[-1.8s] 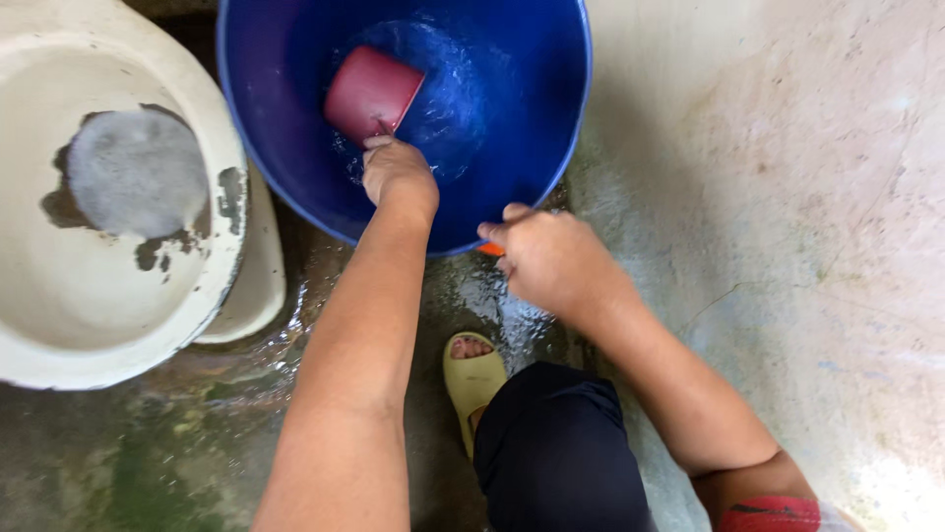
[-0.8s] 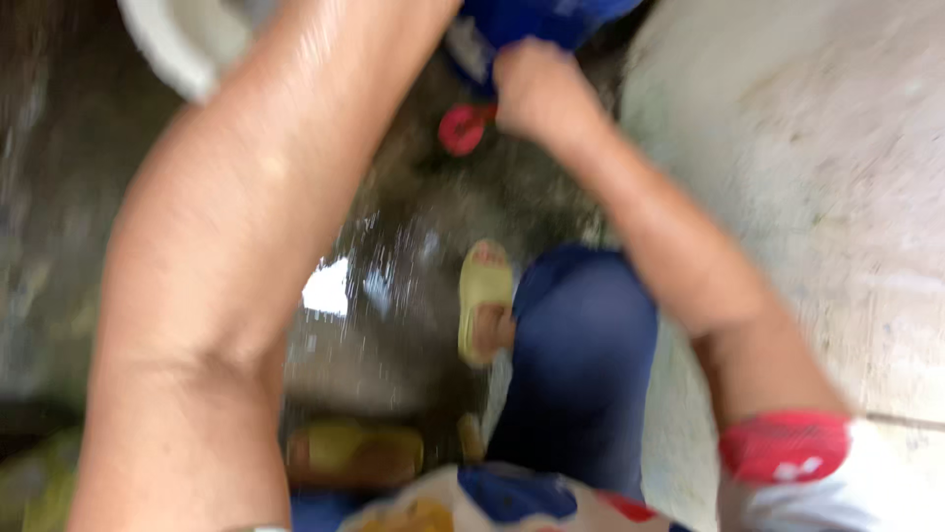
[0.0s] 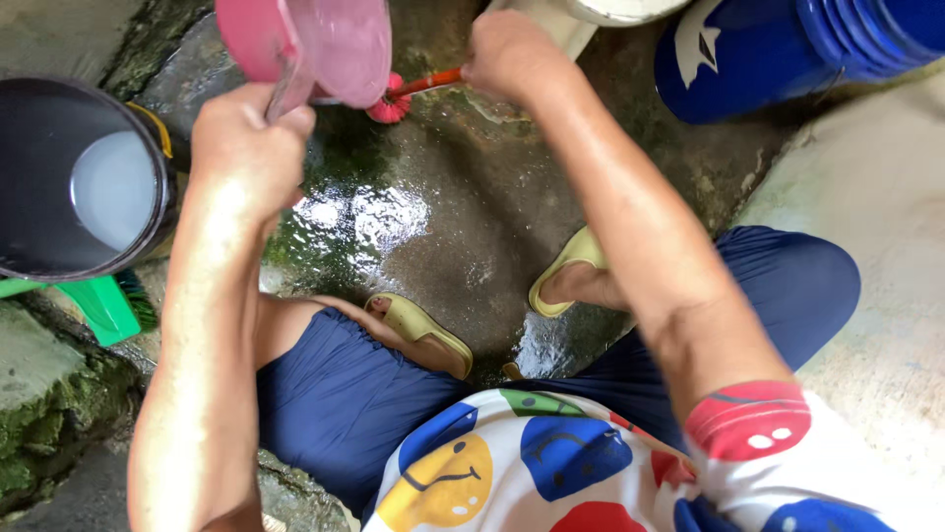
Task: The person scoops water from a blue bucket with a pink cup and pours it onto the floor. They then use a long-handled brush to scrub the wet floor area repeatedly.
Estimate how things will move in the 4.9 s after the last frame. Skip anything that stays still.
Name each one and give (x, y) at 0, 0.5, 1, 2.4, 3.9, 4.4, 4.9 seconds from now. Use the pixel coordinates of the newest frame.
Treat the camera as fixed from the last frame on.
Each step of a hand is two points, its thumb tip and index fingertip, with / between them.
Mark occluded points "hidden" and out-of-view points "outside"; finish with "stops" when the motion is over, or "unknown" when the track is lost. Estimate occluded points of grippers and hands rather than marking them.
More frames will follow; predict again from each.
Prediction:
pink plastic dipper cup: (307, 44) (142, 71) (175, 27) outside (343, 17) (352, 29) (387, 33)
red toilet brush with orange handle: (431, 81) (406, 168) outside outside (447, 61) (448, 73) (468, 96)
left hand: (306, 111)/(312, 111) (176, 116)/(188, 120) (187, 73)/(205, 84) (276, 55)/(291, 67) (352, 73)/(348, 83) (303, 42)/(337, 55) (360, 68)/(369, 66)
right hand: (471, 77)/(486, 69) (495, 251)/(461, 200) (406, 69)/(409, 12) (479, 26)/outside (465, 149)/(474, 123) (456, 168)/(469, 139) (480, 179)/(488, 149)

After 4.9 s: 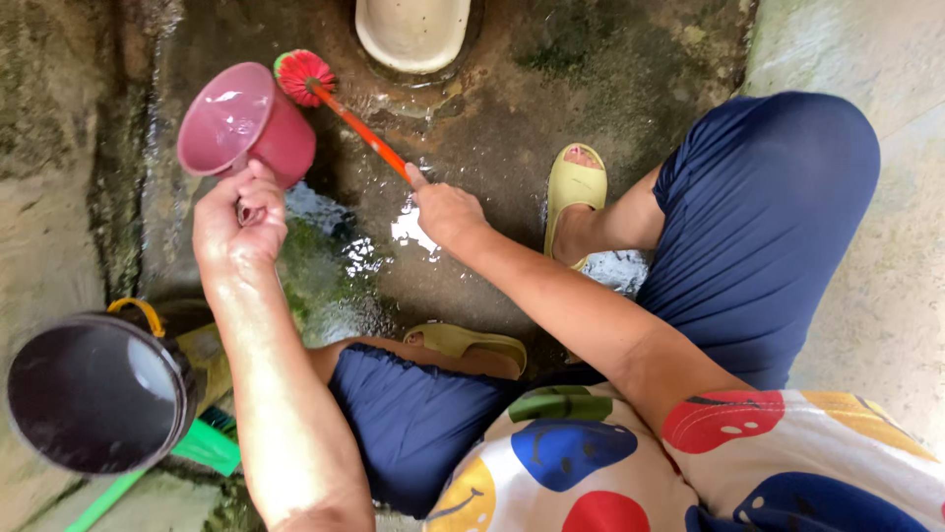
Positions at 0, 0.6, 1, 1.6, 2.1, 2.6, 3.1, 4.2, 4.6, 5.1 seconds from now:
pink plastic dipper cup: (247, 127) (253, 129) (282, 87) (301, 127) (458, 106) (365, 72) (330, 95) (246, 111) (243, 120) (242, 122)
red toilet brush with orange handle: (359, 129) (387, 136) (387, 123) (499, 138) (531, 131) outside (477, 146) (375, 116) (378, 126) (382, 125)
left hand: (245, 173)/(252, 165) (242, 152)/(255, 159) (293, 130)/(297, 139) (337, 184)/(338, 182) (459, 157)/(458, 164) (380, 127)/(389, 135) (350, 123)/(349, 129) (274, 132)/(278, 133) (267, 135)/(272, 137) (266, 137)/(268, 142)
right hand: (417, 197)/(412, 162) (450, 187)/(432, 161) (444, 175)/(431, 143) (540, 192)/(536, 165) (566, 235)/(570, 185) outside (514, 243)/(509, 191) (449, 195)/(424, 142) (449, 212)/(426, 158) (452, 207)/(431, 155)

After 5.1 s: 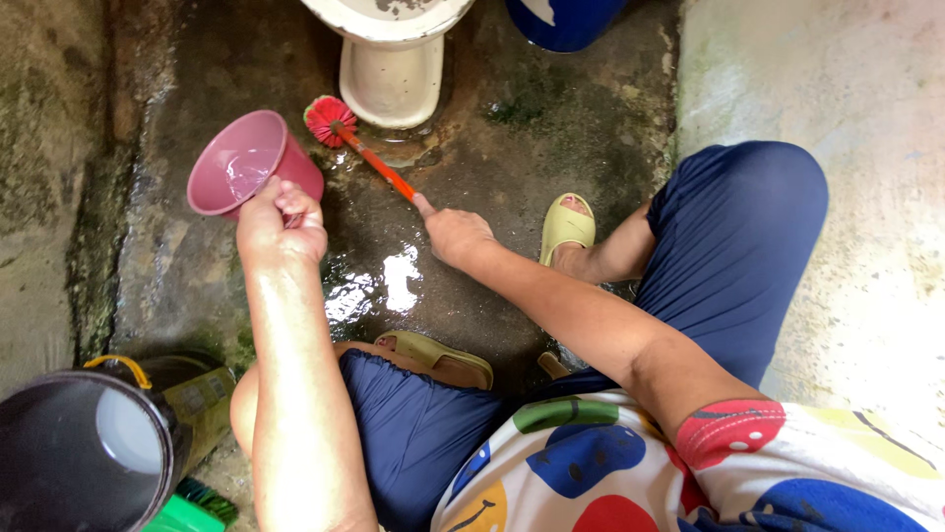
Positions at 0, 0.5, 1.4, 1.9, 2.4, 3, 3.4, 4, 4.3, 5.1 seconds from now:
pink plastic dipper cup: (251, 164) (227, 171) (198, 119) (137, 159) (60, 190) (79, 184) (100, 187) (109, 197) (88, 189) (130, 193)
red toilet brush with orange handle: (378, 166) (376, 157) (320, 111) (258, 89) (295, 136) (283, 179) (253, 67) (310, 58) (388, 205) (407, 225)
left hand: (274, 178)/(275, 182) (267, 184)/(268, 185) (279, 189)/(279, 198) (192, 211)/(203, 210) (144, 228)/(149, 221) (161, 233)/(172, 225) (165, 223)/(179, 218) (179, 218)/(187, 222) (177, 219)/(184, 221) (193, 206)/(203, 206)
right hand: (446, 237)/(424, 192) (428, 212)/(416, 175) (353, 143)/(363, 157) (290, 118)/(310, 141) (380, 180)/(356, 148) (392, 219)/(351, 192) (287, 99)/(276, 70) (351, 114)/(346, 95) (477, 267)/(451, 228) (486, 273)/(454, 232)

